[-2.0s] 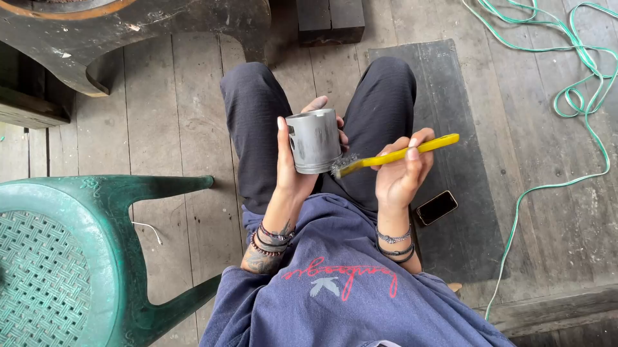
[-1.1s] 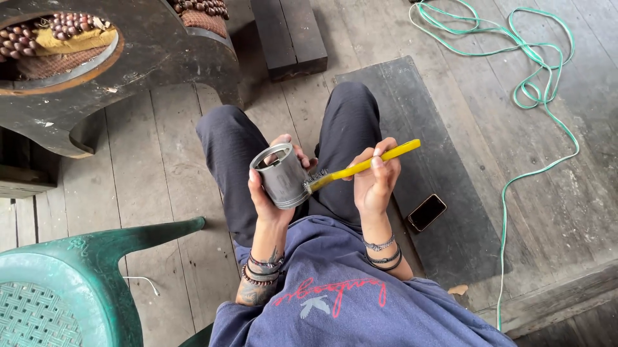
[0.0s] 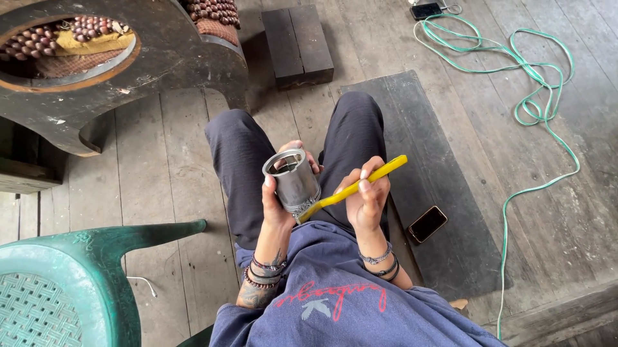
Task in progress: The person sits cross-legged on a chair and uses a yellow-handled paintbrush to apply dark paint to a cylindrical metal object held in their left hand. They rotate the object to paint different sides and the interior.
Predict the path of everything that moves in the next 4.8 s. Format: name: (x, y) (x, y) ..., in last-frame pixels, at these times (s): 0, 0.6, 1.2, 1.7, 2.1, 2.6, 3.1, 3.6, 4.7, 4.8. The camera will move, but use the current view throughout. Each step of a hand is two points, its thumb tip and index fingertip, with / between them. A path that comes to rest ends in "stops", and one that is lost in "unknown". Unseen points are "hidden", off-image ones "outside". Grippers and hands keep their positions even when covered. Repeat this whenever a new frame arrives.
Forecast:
silver metal piston: (293, 181) (289, 180) (294, 180) (293, 178) (295, 180) (291, 179) (273, 88) (280, 61) stops
yellow-handled brush: (353, 189) (368, 176) (357, 187) (365, 179) (355, 188) (363, 175) (353, 75) (333, 31) (338, 33) (332, 36)
left hand: (264, 180)/(298, 142) (261, 178)/(296, 142) (268, 177)/(298, 141) (268, 175)/(297, 141) (271, 176)/(299, 142) (267, 173)/(296, 141) (246, 70)/(276, 52) (251, 40)/(287, 39) (258, 45)/(287, 43) (256, 45)/(288, 42)
right hand: (365, 179)/(366, 177) (382, 171)/(383, 167) (369, 180)/(371, 176) (375, 174)/(378, 169) (365, 181)/(369, 178) (373, 170)/(373, 167) (363, 69)/(365, 69) (342, 23)/(343, 27) (344, 29)/(345, 29) (337, 32)/(337, 33)

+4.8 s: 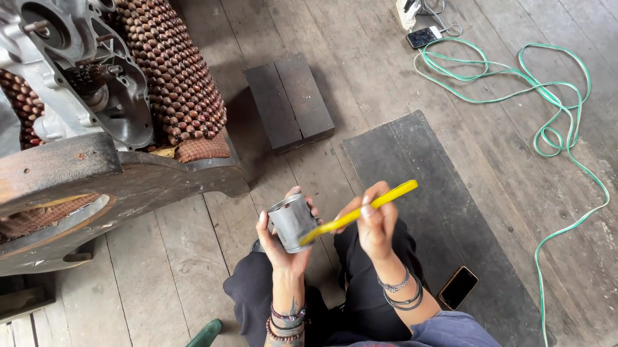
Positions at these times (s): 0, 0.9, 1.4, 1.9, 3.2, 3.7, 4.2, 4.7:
silver metal piston: (294, 223) (303, 230) (314, 242) (409, 298) outside outside outside outside
yellow-handled brush: (359, 212) (355, 224) (381, 207) (509, 302) outside outside outside outside
left hand: (261, 212)/(297, 189) (270, 218)/(306, 192) (282, 229)/(320, 202) (393, 268)/(438, 270) outside/(400, 330) outside/(373, 346) outside outside
right hand: (366, 209)/(365, 205) (362, 218)/(364, 211) (397, 200)/(393, 196) (527, 302)/(522, 292) outside outside outside outside

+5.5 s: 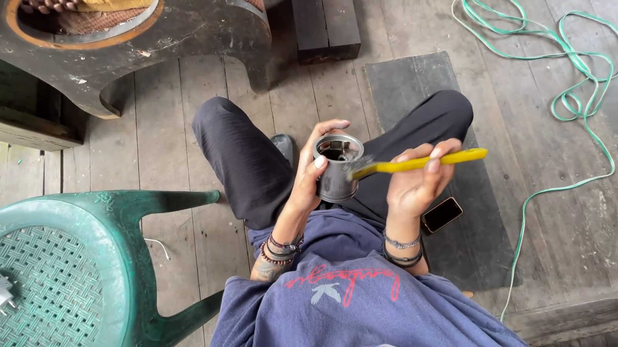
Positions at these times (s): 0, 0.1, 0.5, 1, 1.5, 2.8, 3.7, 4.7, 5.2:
yellow-handled brush: (417, 164) (421, 157) (418, 165) (419, 161) (397, 174) (404, 166) (417, 165) (423, 157) (413, 164)
left hand: (321, 158)/(344, 121) (322, 158)/(344, 121) (323, 159)/(347, 119) (308, 148)/(335, 117) (317, 145)/(339, 113) (308, 140)/(324, 108) (321, 157)/(345, 122) (329, 149)/(357, 128) (326, 149)/(350, 122)
right hand: (435, 162)/(440, 155) (446, 151)/(442, 146) (441, 161)/(439, 155) (440, 157)/(439, 153) (409, 169)/(411, 163) (415, 161)/(418, 154) (433, 162)/(435, 159) (444, 157)/(444, 152) (432, 160)/(430, 157)

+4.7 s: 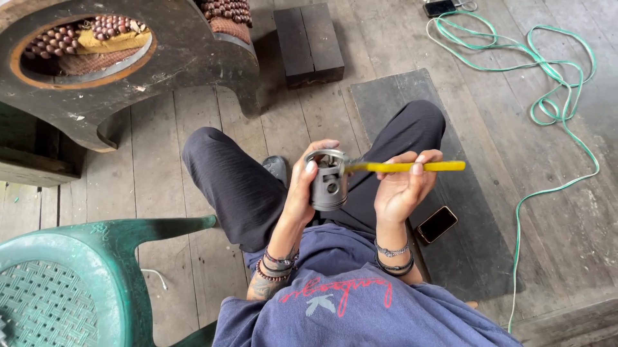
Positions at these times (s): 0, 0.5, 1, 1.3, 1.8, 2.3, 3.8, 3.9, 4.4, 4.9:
silver metal piston: (327, 179) (327, 182) (324, 190) (325, 194) (327, 195) (329, 194) (326, 173) (326, 173) (327, 184) (325, 185)
yellow-handled brush: (404, 168) (394, 174) (397, 169) (391, 170) (399, 171) (403, 168) (398, 172) (405, 167) (406, 179) (404, 182)
left hand: (311, 165)/(338, 144) (309, 166)/(332, 139) (303, 176)/(343, 151) (303, 182)/(348, 151) (309, 182)/(351, 153) (315, 183)/(352, 151) (301, 163)/(314, 131) (310, 168)/(313, 130) (301, 181)/(340, 148) (304, 182)/(331, 142)
right hand: (423, 166)/(423, 162) (411, 169)/(410, 167) (414, 163)/(414, 160) (406, 158)/(403, 157) (415, 162)/(413, 161) (418, 160)/(418, 156) (416, 166)/(415, 164) (423, 161)/(422, 160) (422, 173)/(420, 171) (418, 176)/(420, 172)

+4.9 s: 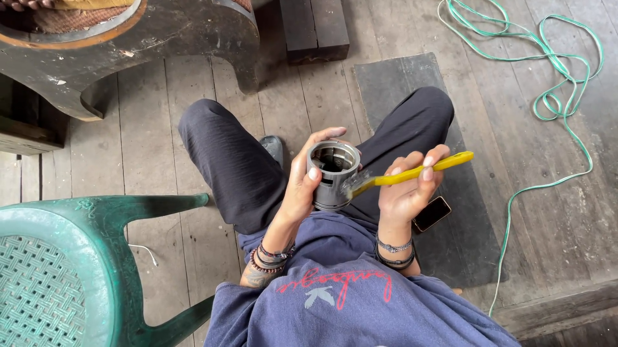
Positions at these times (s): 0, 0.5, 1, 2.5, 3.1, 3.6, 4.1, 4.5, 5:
yellow-handled brush: (412, 173) (409, 179) (394, 186) (402, 166) (396, 166) (405, 159) (403, 165) (412, 160) (400, 167)
left hand: (312, 171)/(341, 128) (313, 168)/(341, 127) (314, 165)/(340, 127) (307, 158)/(331, 126) (309, 156)/(334, 122) (309, 153)/(334, 123) (318, 152)/(336, 120) (323, 161)/(329, 116) (320, 162)/(337, 121)
right hand: (428, 169)/(429, 164) (426, 176)/(428, 170) (408, 181)/(407, 175) (422, 162)/(418, 158) (418, 163)/(414, 159) (427, 159)/(424, 154) (425, 164)/(422, 159) (433, 161)/(433, 156) (422, 166)/(419, 161)

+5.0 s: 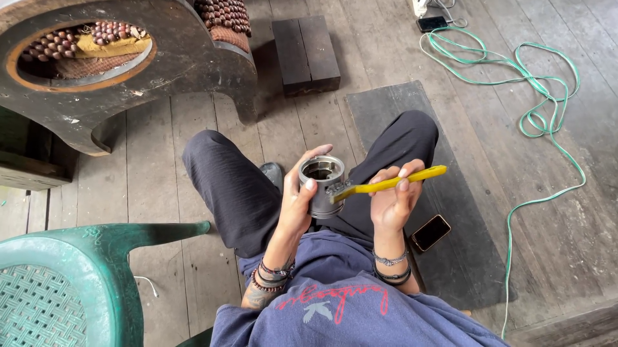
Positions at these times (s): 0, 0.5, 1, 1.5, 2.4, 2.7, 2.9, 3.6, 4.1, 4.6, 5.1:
yellow-handled brush: (389, 183) (390, 183) (379, 191) (393, 175) (385, 182) (388, 177) (385, 180) (389, 182) (380, 182) (380, 182) (377, 191)
left hand: (312, 180)/(327, 143) (304, 177)/(330, 147) (301, 172)/(328, 144) (294, 170)/(328, 144) (298, 164)/(329, 141) (301, 162)/(331, 139) (303, 161)/(332, 139) (310, 157)/(337, 137) (299, 165)/(327, 142) (293, 168)/(323, 142) (300, 167)/(333, 146)
right hand: (409, 180)/(406, 176) (410, 179)/(406, 176) (396, 184)/(392, 180) (410, 172)/(408, 168) (403, 177)/(401, 175) (407, 172)/(404, 170) (402, 175)/(399, 173) (405, 176)/(401, 175) (396, 176)/(392, 175) (396, 175)/(394, 174) (391, 183)/(389, 182)

